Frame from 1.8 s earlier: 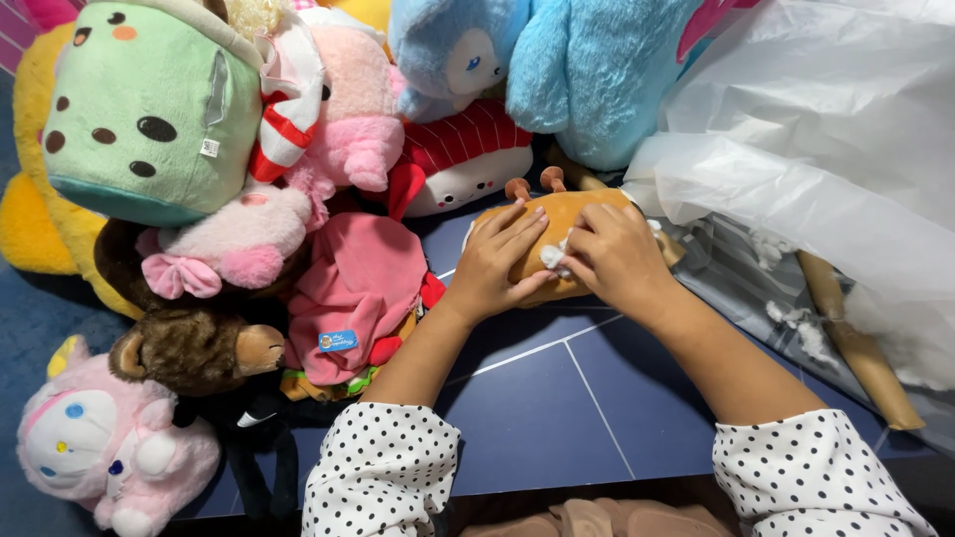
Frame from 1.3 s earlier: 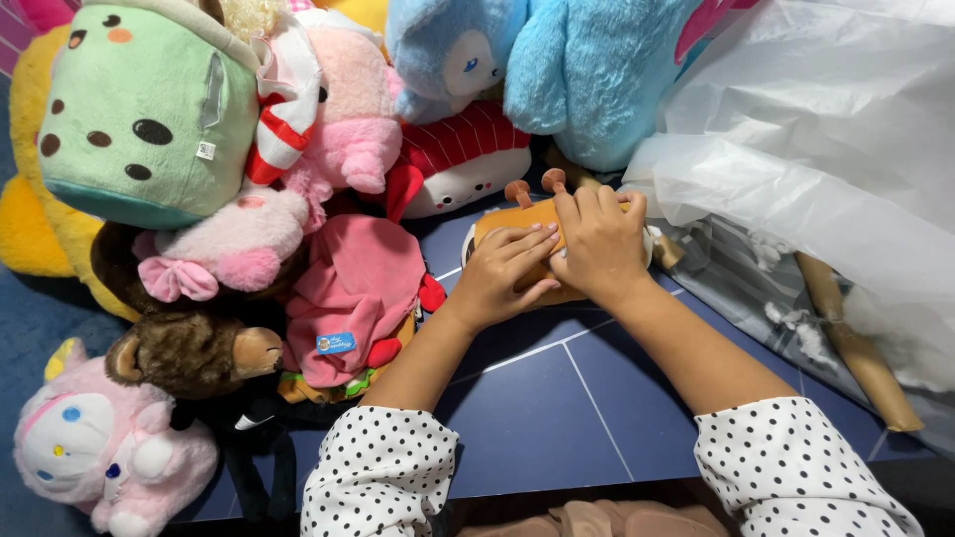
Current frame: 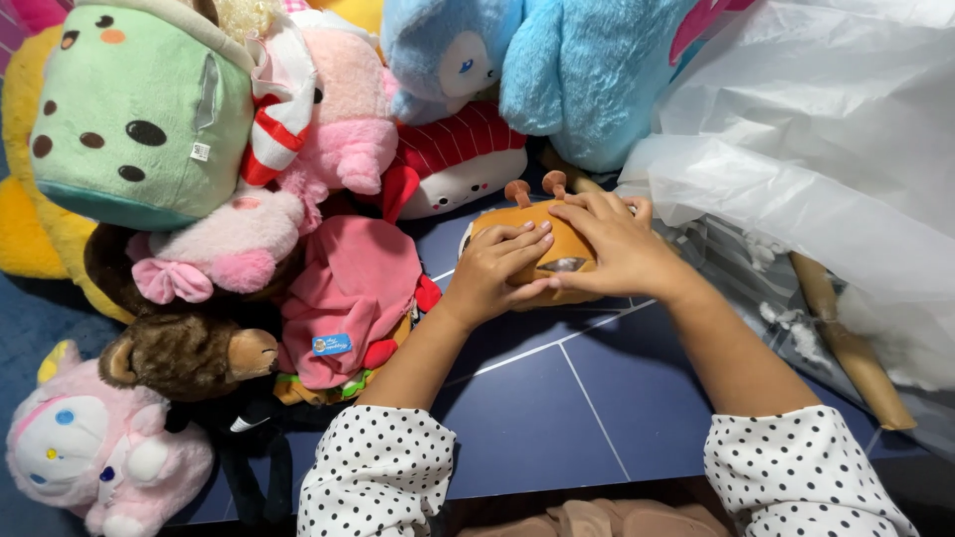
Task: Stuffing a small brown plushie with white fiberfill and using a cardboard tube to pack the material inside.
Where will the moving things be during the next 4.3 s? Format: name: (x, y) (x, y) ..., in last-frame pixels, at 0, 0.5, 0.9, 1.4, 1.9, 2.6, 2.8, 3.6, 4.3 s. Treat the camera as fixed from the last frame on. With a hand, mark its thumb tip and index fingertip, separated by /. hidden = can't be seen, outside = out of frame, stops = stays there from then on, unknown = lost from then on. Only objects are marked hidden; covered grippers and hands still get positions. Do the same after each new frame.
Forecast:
small brown plushie: (552, 251) (555, 250) (554, 250) (556, 250) (554, 254) (555, 256) (559, 263) (554, 252) (530, 250)
left hand: (552, 277)/(552, 238) (557, 279)/(558, 244) (559, 278)/(558, 253) (558, 275)/(551, 257) (558, 283)/(545, 275) (563, 290)/(549, 271) (563, 297)/(550, 280) (554, 280)/(548, 261) (508, 240)/(516, 229)
right hand: (547, 288)/(556, 214) (562, 258)/(554, 203) (583, 240)/(559, 202) (594, 251)/(575, 215) (578, 254)/(580, 268) (581, 283)/(586, 262) (584, 291)/(589, 277) (581, 275)/(587, 259) (567, 236)/(552, 226)

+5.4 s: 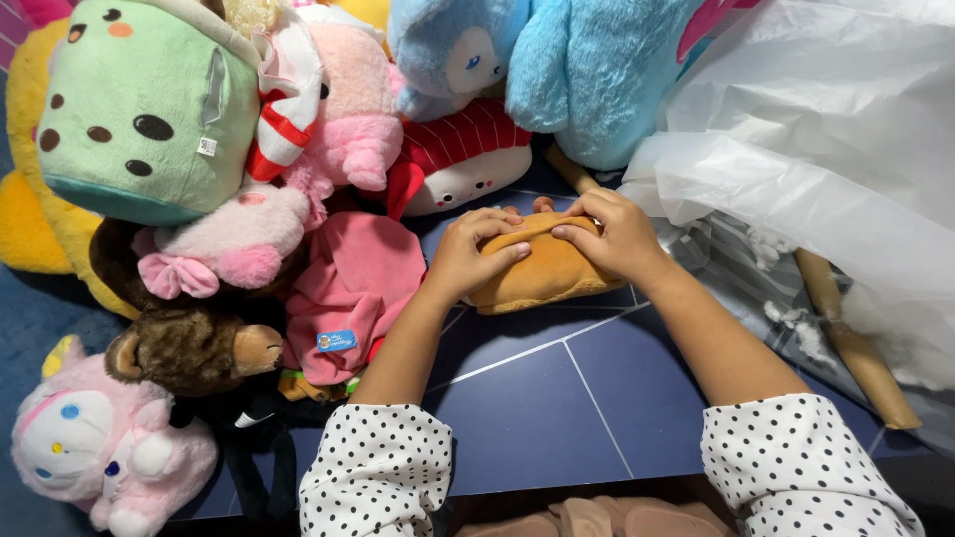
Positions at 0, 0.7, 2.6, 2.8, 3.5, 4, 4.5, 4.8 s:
small brown plushie: (543, 263) (543, 250) (545, 254) (544, 254) (550, 260) (548, 262) (552, 290) (553, 289)
clump of white fiberfill: hidden hidden (787, 263) (747, 264) (685, 292) (670, 279) (554, 246) (552, 253)
left hand: (526, 251)/(521, 237) (531, 248)/(529, 237) (535, 253)/(522, 242) (535, 248)/(522, 245) (546, 271)/(530, 273) (543, 261)/(537, 265) (534, 264)/(529, 272) (535, 258)/(533, 263)
right hand: (552, 230)/(566, 218) (554, 240)/(552, 221) (820, 275)/(818, 248) (759, 294)/(768, 254) (705, 301)/(686, 280) (664, 289)/(672, 258) (573, 263)/(554, 241) (577, 309)/(550, 265)

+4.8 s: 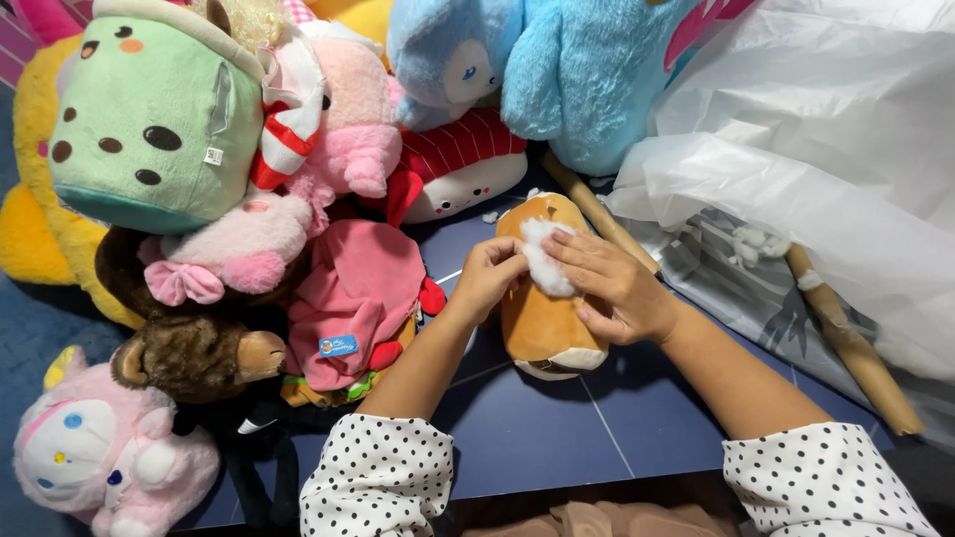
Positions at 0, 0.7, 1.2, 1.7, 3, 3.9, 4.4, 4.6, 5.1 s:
small brown plushie: (549, 292) (544, 287) (544, 289) (546, 288) (544, 261) (546, 266) (531, 261) stops
clump of white fiberfill: (548, 257) (544, 254) (557, 247) (574, 267) hidden (611, 251) (570, 268) (571, 265) (580, 277)
left hand: (531, 263)/(530, 268) (532, 259)/(530, 268) (507, 228)/(486, 202) (553, 300)/(505, 204) (561, 303)/(504, 203) (551, 257)/(502, 192) (508, 245)/(477, 195) (521, 267)/(478, 190) (530, 272)/(488, 186)
right hand: (573, 311)/(546, 269) (550, 357)/(556, 289) (559, 369)/(558, 293) (557, 398)/(577, 316) (518, 354)/(538, 278) (550, 339)/(572, 304) (567, 301)/(559, 253) (559, 317)/(559, 269) (558, 321)/(554, 276)

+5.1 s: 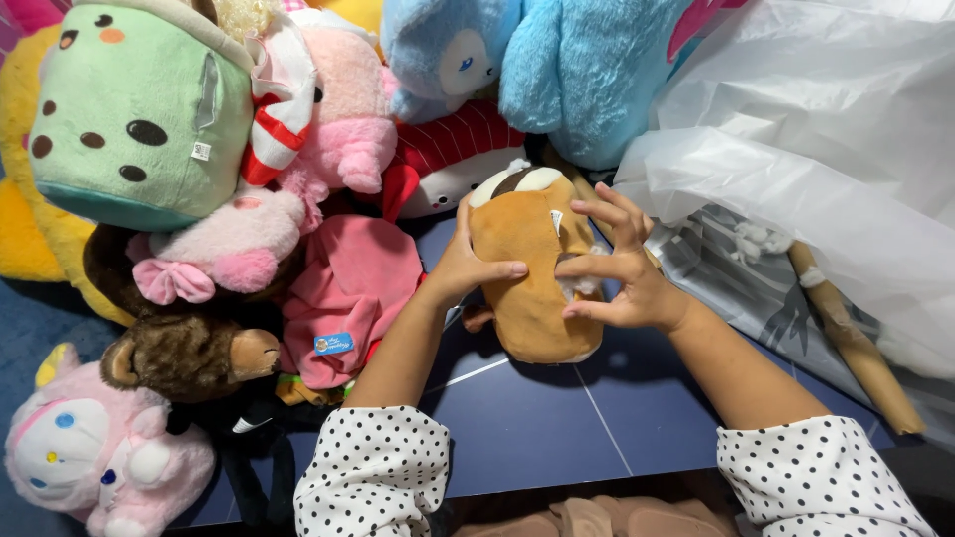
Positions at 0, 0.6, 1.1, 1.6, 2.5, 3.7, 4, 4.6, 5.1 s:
small brown plushie: (534, 264) (539, 273) (521, 236) (529, 241) (559, 251) (539, 234) (558, 263) stops
cardboard tube: (598, 206) (598, 206) (598, 206) (598, 206) (598, 206) (598, 206) (598, 206) (598, 206) (646, 237)
clump of white fiberfill: (582, 274) (572, 270) (575, 237) (579, 244) hidden hidden hidden hidden hidden
left hand: (531, 269)/(488, 180) (542, 252)/(496, 196) (529, 242)/(451, 173) (542, 252)/(461, 175) (578, 322)/(487, 189) (548, 248)/(453, 186) (540, 296)/(534, 215) (522, 247)/(521, 231) (519, 248)/(513, 245)
right hand: (559, 319)/(556, 273) (543, 325)/(576, 294) (576, 249)/(585, 225) (577, 246)/(580, 239) (607, 269)/(605, 191) (559, 267)/(589, 184) (568, 279)/(571, 209) (639, 261)/(609, 221) (657, 285)/(671, 268)

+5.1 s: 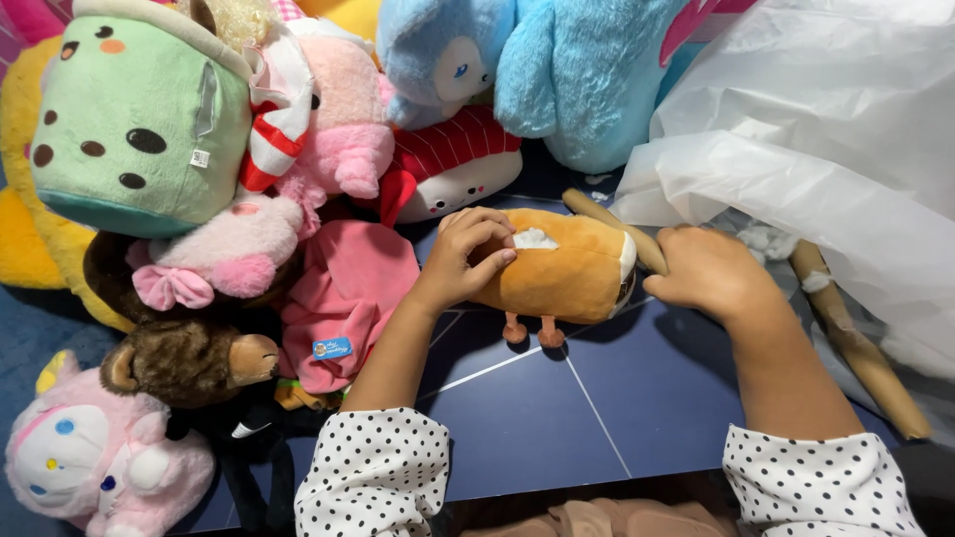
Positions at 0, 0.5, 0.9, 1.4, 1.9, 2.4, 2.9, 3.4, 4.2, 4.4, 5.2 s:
small brown plushie: (549, 265) (564, 277) (564, 281) (564, 281) (561, 281) (559, 284) (564, 278) stops
cardboard tube: (634, 239) (742, 164) (648, 169) (631, 180) (616, 185) (585, 190) (625, 169) (601, 199) (727, 198) (715, 235) (735, 245)
left hand: (516, 251)/(510, 249) (534, 262)/(529, 261) (534, 259)/(529, 264) (540, 259)/(530, 261) (539, 326)/(534, 225) (541, 293)/(534, 251) (541, 310)/(538, 235) (543, 322)/(540, 240) (550, 320)/(544, 242) (555, 314)/(545, 243) (556, 294)/(546, 246)
right hand: (653, 286)/(668, 269) (620, 228)/(632, 189) (581, 219)/(587, 198) (582, 229)/(582, 207) (561, 250)/(562, 223) (563, 262)/(563, 246) (587, 246)/(587, 223) (585, 266)/(583, 251) (637, 235)/(656, 217) (621, 253)/(645, 237) (636, 246)/(657, 233)

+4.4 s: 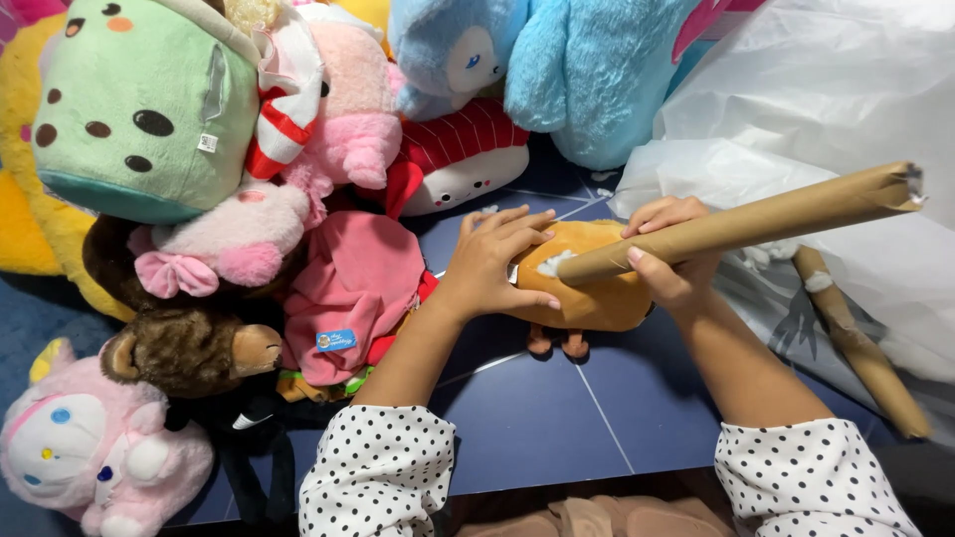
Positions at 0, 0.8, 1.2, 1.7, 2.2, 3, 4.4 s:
small brown plushie: (573, 277) (571, 273) (570, 275) (555, 267) (516, 248) (518, 245) (551, 262)
cardboard tube: (734, 227) (750, 238) (698, 252) (736, 246) (632, 190) (602, 237) (587, 196)
left hand: (560, 308)/(552, 237) (561, 288)/(552, 239) (560, 294)/(550, 241) (553, 280)/(536, 228) (494, 230)/(492, 223) (495, 226)/(494, 214) (539, 314)/(545, 222)
right hand: (629, 248)/(654, 232) (645, 240)/(666, 228) (603, 258)/(618, 239) (621, 246)/(643, 230) (632, 241)/(658, 195) (570, 255)/(597, 262) (568, 295)/(552, 226)

